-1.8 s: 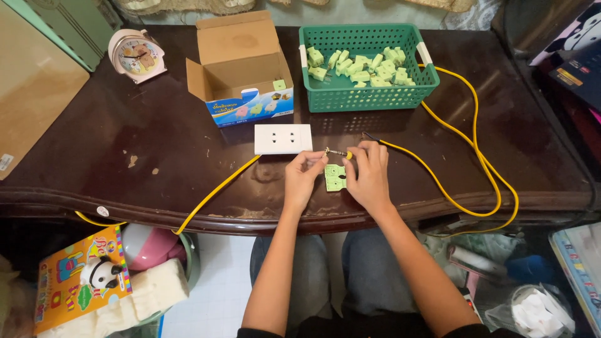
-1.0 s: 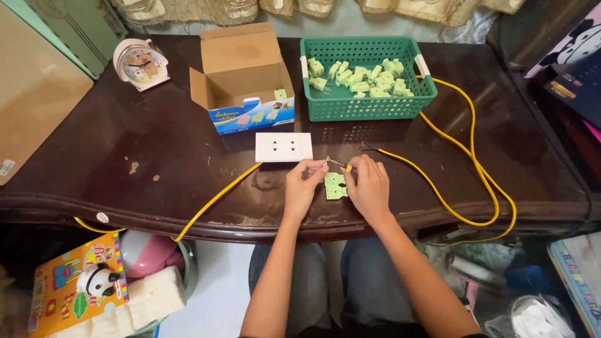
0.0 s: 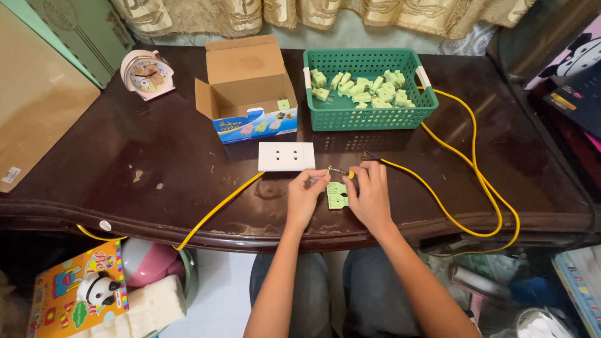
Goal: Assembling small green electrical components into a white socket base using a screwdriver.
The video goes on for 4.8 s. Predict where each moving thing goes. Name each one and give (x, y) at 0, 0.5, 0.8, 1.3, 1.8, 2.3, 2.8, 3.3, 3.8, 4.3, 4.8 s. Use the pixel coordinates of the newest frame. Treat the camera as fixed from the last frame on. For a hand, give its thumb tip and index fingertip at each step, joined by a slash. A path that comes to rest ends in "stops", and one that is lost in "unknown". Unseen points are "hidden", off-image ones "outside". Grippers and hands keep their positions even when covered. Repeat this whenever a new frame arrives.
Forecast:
red and yellow screwdriver: (351, 175) (350, 175) (351, 178) (351, 174) (350, 175) (351, 175) (407, 155) (420, 157) stops
right hand: (346, 178)/(351, 172) (343, 180)/(351, 175) (344, 180)/(354, 178) (348, 178)/(351, 174) (344, 178)/(351, 172) (347, 177)/(354, 171) (401, 157)/(409, 151) (387, 166)/(392, 165) (349, 181)/(353, 180) (354, 179)/(359, 179) (356, 180)/(361, 180)

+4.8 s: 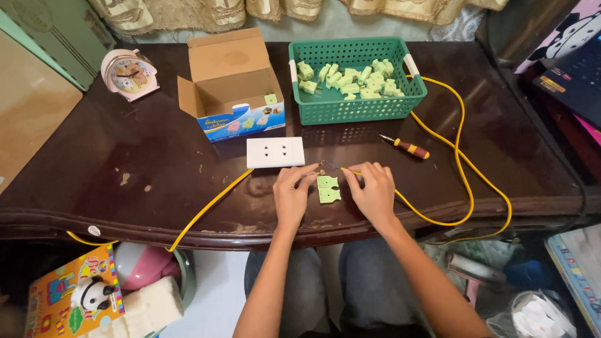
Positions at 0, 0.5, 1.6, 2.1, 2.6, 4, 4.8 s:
brass plug prong: (319, 172) (318, 170) (316, 173) (314, 175) (312, 177) (313, 183) (313, 184)
left hand: (316, 176)/(317, 166) (315, 177)/(316, 173) (314, 178)/(317, 175) (313, 183)/(319, 182) (302, 183)/(296, 175) (305, 176)/(309, 170) (303, 172)/(307, 172)
right hand: (345, 173)/(350, 173) (342, 175)/(348, 175) (342, 175)/(349, 178) (340, 177)/(344, 178) (340, 177)/(345, 179) (335, 184)/(337, 185) (337, 185)/(340, 187)

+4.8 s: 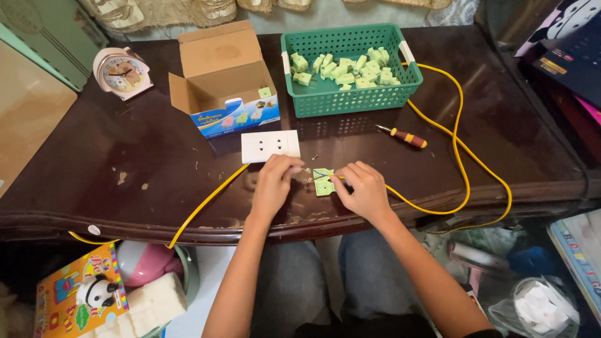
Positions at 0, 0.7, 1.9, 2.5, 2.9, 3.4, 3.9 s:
green plug casing half: (325, 189) (325, 189) (324, 195) (324, 189) (326, 173) stops
left hand: (299, 166)/(303, 166) (307, 172)/(312, 177) (325, 203)/(317, 198) (325, 199)/(323, 183) (327, 183)/(326, 170) (325, 180)/(321, 170) (321, 183)/(320, 173)
right hand: (334, 178)/(337, 180) (341, 177)/(350, 177) (341, 179)/(350, 180) (340, 178)/(349, 179) (341, 179)/(349, 179) (341, 177)/(344, 174) (336, 182)/(333, 168)

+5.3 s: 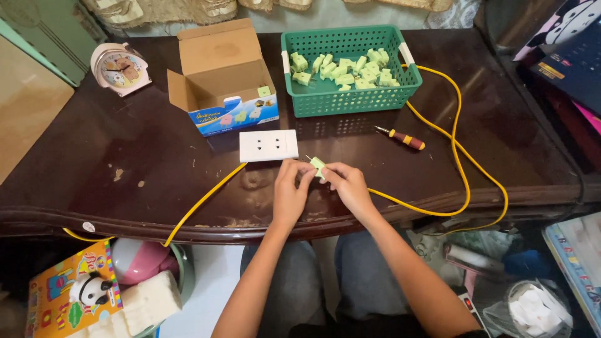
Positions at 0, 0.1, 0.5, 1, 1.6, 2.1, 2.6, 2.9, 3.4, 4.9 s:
red and yellow screwdriver: (403, 138) (403, 138) (403, 138) (403, 138) (403, 138) (403, 138) (403, 138) (403, 138) (403, 138) (321, 164)
yellow electrical cable: (453, 139) (453, 139) (450, 139) (444, 136) stops
green plug casing half: (317, 168) (317, 169) (310, 170) (307, 153) (291, 153) (293, 152) (302, 152) stops
green plug casing half: (317, 165) (317, 166) (310, 167) (307, 151) (292, 151) (293, 150) (303, 152) (305, 156) (302, 156) (308, 156)
left hand: (317, 171)/(312, 171) (316, 171)/(308, 170) (312, 169)/(301, 166) (311, 169)/(303, 152) (295, 154)/(292, 152) (297, 155)/(293, 154) (304, 156)/(302, 154) (305, 156)/(307, 156) (298, 158)/(304, 159) (306, 161)/(306, 159)
right hand: (322, 171)/(319, 170) (322, 171)/(318, 170) (318, 171)/(312, 170) (314, 166)/(308, 153) (317, 166)/(316, 158) (312, 171)/(314, 169) (311, 154)/(313, 156) (308, 155)/(312, 150) (350, 136)/(355, 125) (321, 162)/(328, 160)

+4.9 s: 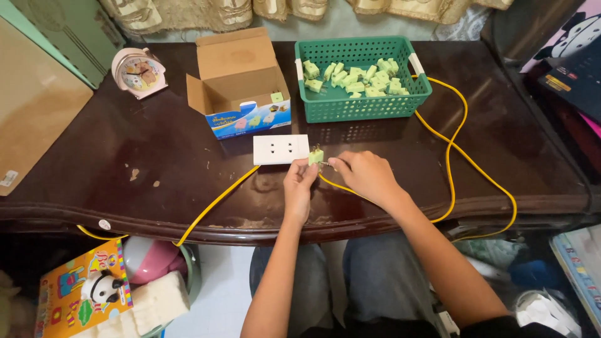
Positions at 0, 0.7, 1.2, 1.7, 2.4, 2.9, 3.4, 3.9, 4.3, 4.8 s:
red and yellow screwdriver: (332, 164) (339, 169) (338, 169) (340, 170) (334, 168) (339, 171) (336, 171) (348, 184) stops
right hand: (331, 163)/(337, 162) (337, 161)/(344, 175) (330, 182)/(343, 170) (338, 160)/(342, 170) (335, 166)/(342, 177) (327, 181)/(342, 170) (327, 164)/(335, 170) (331, 170)/(336, 180) (333, 159)/(339, 182) (333, 165)/(337, 181)

